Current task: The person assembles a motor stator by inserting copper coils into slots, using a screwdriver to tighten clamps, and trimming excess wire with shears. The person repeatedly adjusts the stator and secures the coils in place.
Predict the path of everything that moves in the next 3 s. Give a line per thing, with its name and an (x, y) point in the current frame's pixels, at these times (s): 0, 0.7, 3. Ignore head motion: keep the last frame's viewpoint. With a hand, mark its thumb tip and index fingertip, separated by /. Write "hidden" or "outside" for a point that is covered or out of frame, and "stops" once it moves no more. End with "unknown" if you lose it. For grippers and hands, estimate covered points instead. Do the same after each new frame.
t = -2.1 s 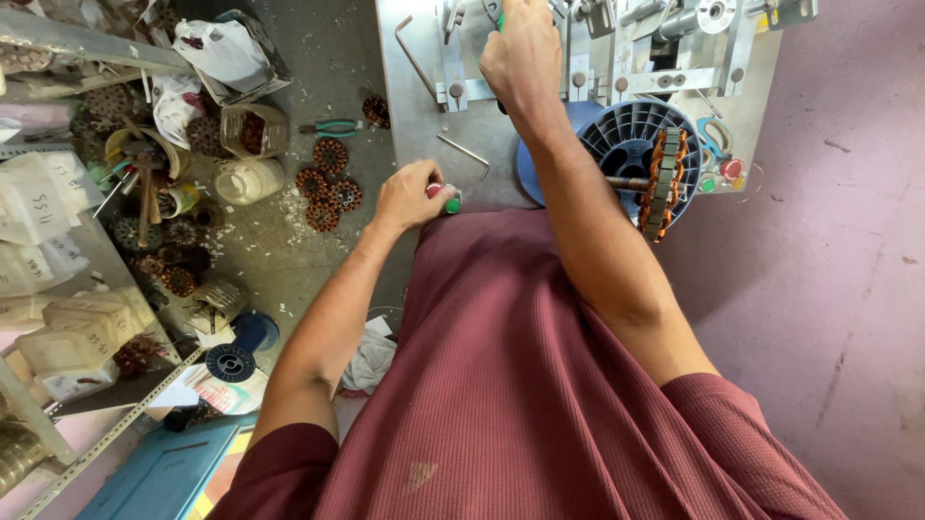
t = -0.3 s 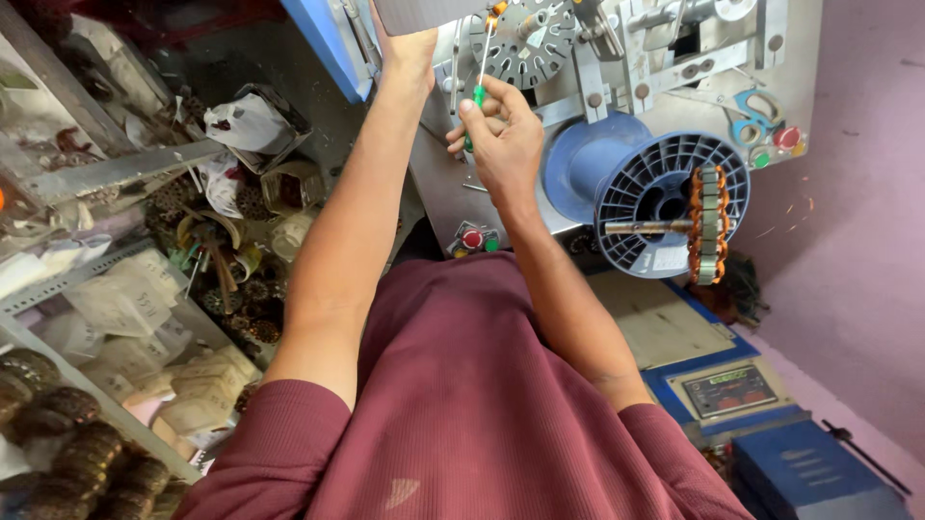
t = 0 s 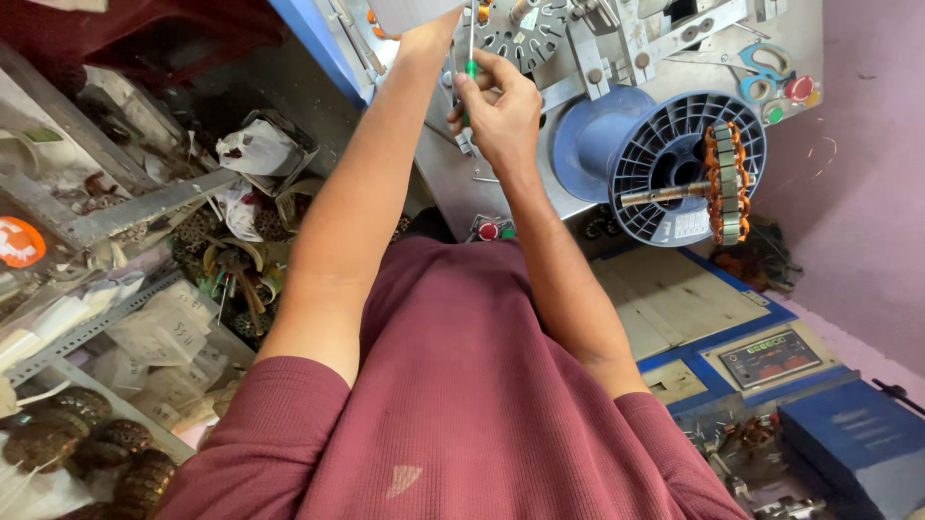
green-handled screwdriver: (471, 66) (481, 39) (508, 59)
right hand: (460, 78)/(465, 52) (470, 48)/(476, 21) (497, 51)/(494, 77)

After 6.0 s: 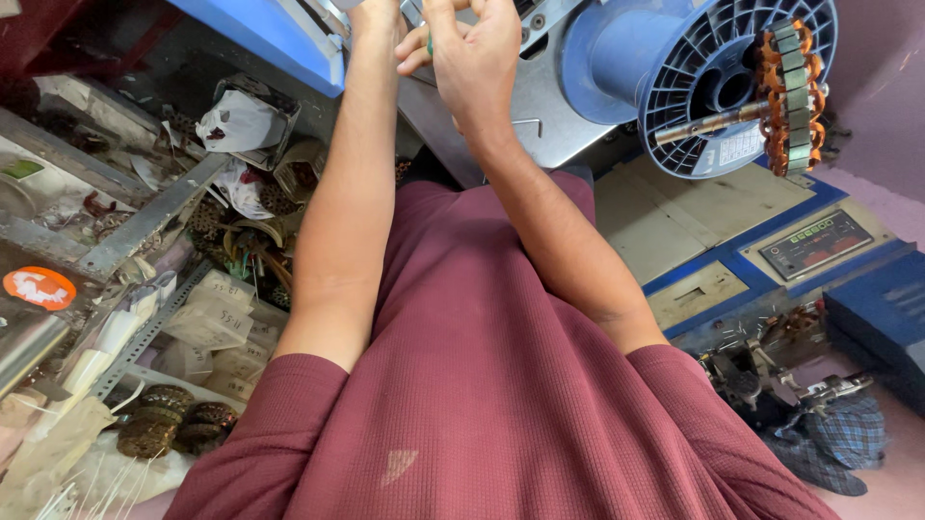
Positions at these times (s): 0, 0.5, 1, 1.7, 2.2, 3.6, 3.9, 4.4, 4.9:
green-handled screwdriver: (429, 40) (434, 42) (442, 30) (495, 195) (564, 250) outside (444, 12) stops
right hand: outside outside outside (500, 215)/(493, 189) (593, 270)/(566, 251) outside (440, 16)/outside stops

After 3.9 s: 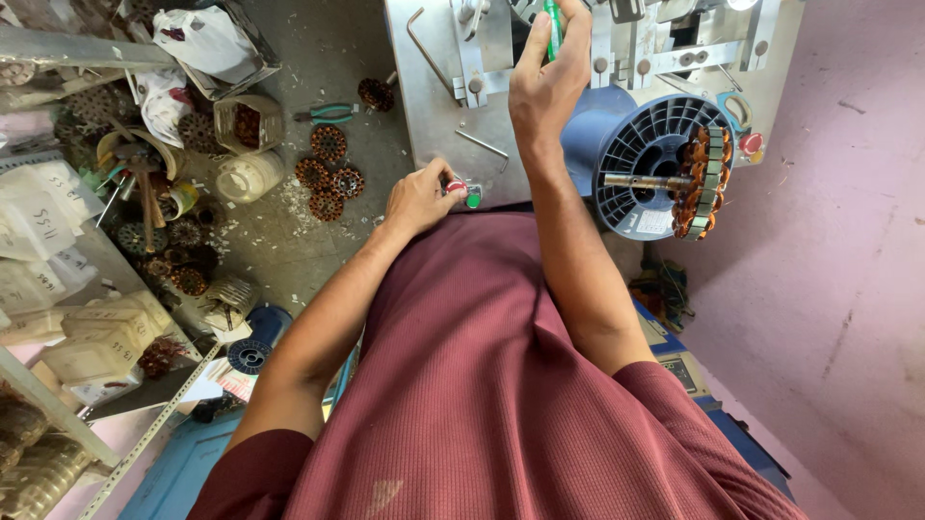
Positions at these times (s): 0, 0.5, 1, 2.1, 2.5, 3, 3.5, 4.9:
green-handled screwdriver: (552, 17) (548, 16) (550, 18) (884, 199) (823, 190) (864, 209) hidden hidden
copper-wound stator with shaft: (702, 183) (702, 183) (702, 183) (702, 183) (702, 183) (705, 175) (702, 202) (712, 197)
left hand: (464, 193)/(447, 180) (465, 192)/(448, 180) (466, 192)/(449, 179) (471, 174)/(460, 164) (643, 176)/(661, 121) (643, 193)/(663, 146) (762, 131)/(771, 86) (699, 209)/(686, 203)
right hand: (548, 18)/(557, 0) (539, 10)/outside (542, 15)/(553, 2) outside/(915, 186) (790, 191)/(871, 166) (834, 196)/outside (662, 125)/(671, 106) (808, 154)/(837, 162)

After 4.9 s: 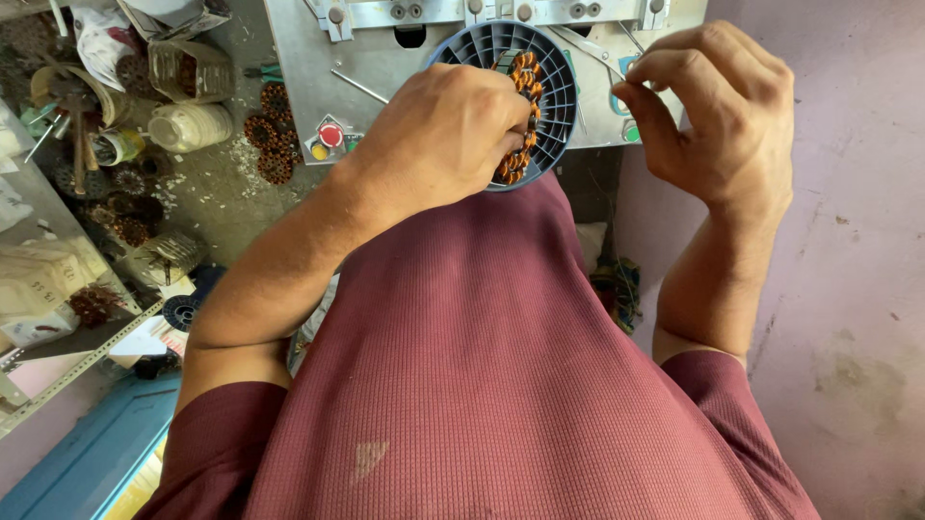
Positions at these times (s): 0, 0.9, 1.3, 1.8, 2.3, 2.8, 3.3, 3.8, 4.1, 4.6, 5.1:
copper-wound stator with shaft: (517, 118) (524, 114) (519, 125) (519, 120) (520, 115) (525, 116) (526, 119) (534, 146) (548, 139) (534, 124) (527, 120)
left hand: (518, 139)/(506, 132) (519, 140)/(513, 128) (523, 143)/(519, 135) (526, 141)/(521, 132) (528, 145)/(526, 136) (527, 144)/(532, 134) (532, 138)/(531, 131) (552, 96)/(566, 85) (547, 115)/(548, 95) (559, 118)/(555, 99) (487, 84)/(491, 86)
right hand: (627, 80)/(648, 85) (555, 127)/(545, 115) (551, 131)/(554, 122) (549, 146)/(549, 138) (556, 141)/(557, 132) (562, 135)/(566, 129) (554, 147)/(561, 141) (578, 158)/(583, 149) (576, 117)/(583, 110) (545, 134)/(563, 114) (560, 126)/(563, 122)

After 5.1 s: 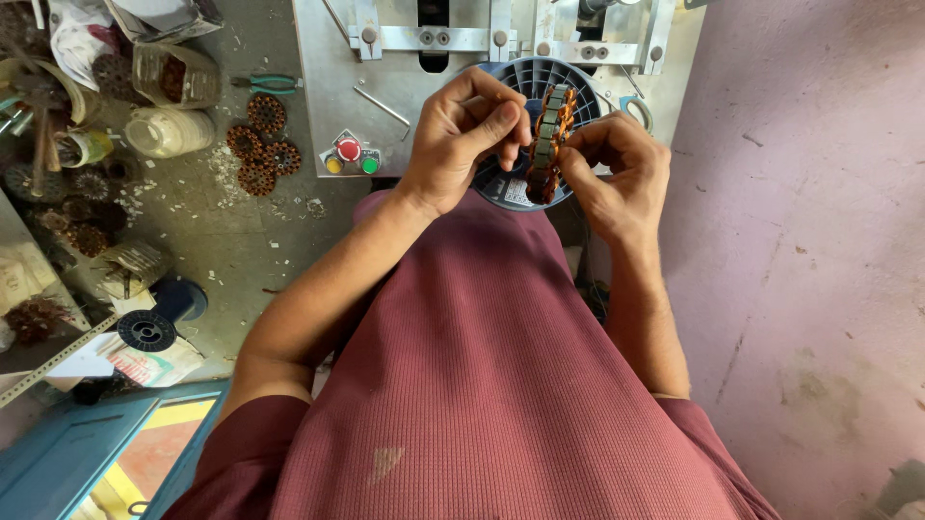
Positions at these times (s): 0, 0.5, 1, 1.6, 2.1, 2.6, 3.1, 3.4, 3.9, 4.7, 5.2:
copper-wound stator with shaft: (549, 142) (558, 141) (571, 146) (568, 140) (561, 144) (560, 137) (569, 134) (564, 128) (556, 115) (574, 116) (568, 126)
left hand: (512, 107)/(514, 109) (513, 155)/(516, 143) (445, 170)/(446, 165) (519, 154)/(517, 150) (522, 132)/(517, 130) (521, 141)/(525, 137) (537, 122)/(532, 122) (566, 127)/(560, 123) (563, 145)/(545, 151) (579, 141)/(572, 134) (464, 76)/(451, 27)
right hand: (570, 150)/(574, 146) (534, 201)/(604, 116) (537, 185)/(618, 133) (529, 206)/(537, 215) (623, 144)/(632, 151) (596, 135)/(611, 136) (637, 126)/(650, 123) (624, 141)/(626, 138) (640, 108)/(664, 99) (607, 145)/(619, 127) (593, 110)/(594, 96)

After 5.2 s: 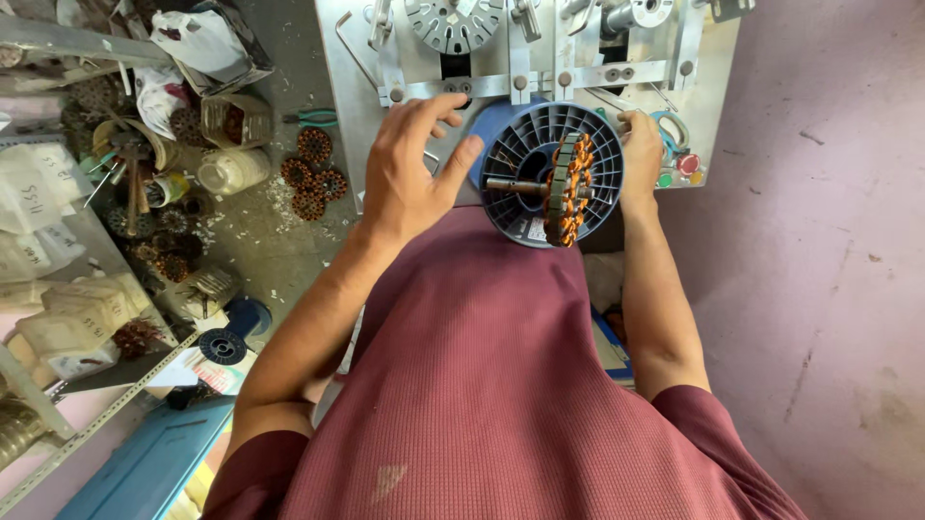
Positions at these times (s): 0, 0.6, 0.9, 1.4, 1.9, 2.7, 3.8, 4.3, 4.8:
green-handled screwdriver: hidden hidden hidden hidden hidden (630, 104) (595, 63) hidden hidden
copper-wound stator with shaft: (567, 189) (567, 189) (567, 189) (567, 189) (567, 189) (567, 189) (580, 167) (558, 185) (560, 180)
left hand: (480, 139)/(465, 97) (421, 166)/(407, 140) (411, 180)/(387, 158) (410, 182)/(387, 159) (409, 180)/(389, 158) (412, 188)/(393, 167) (601, 130)/(589, 99) (622, 158)/(612, 145) (558, 213)/(555, 191)
right hand: (619, 130)/(620, 116) (625, 133)/(633, 125) (618, 156)/(636, 145) (620, 162)/(638, 150) (625, 153)/(640, 144) (621, 142)/(631, 129) (700, 110)/(710, 103) (679, 173)/(662, 162) (645, 189)/(653, 187)

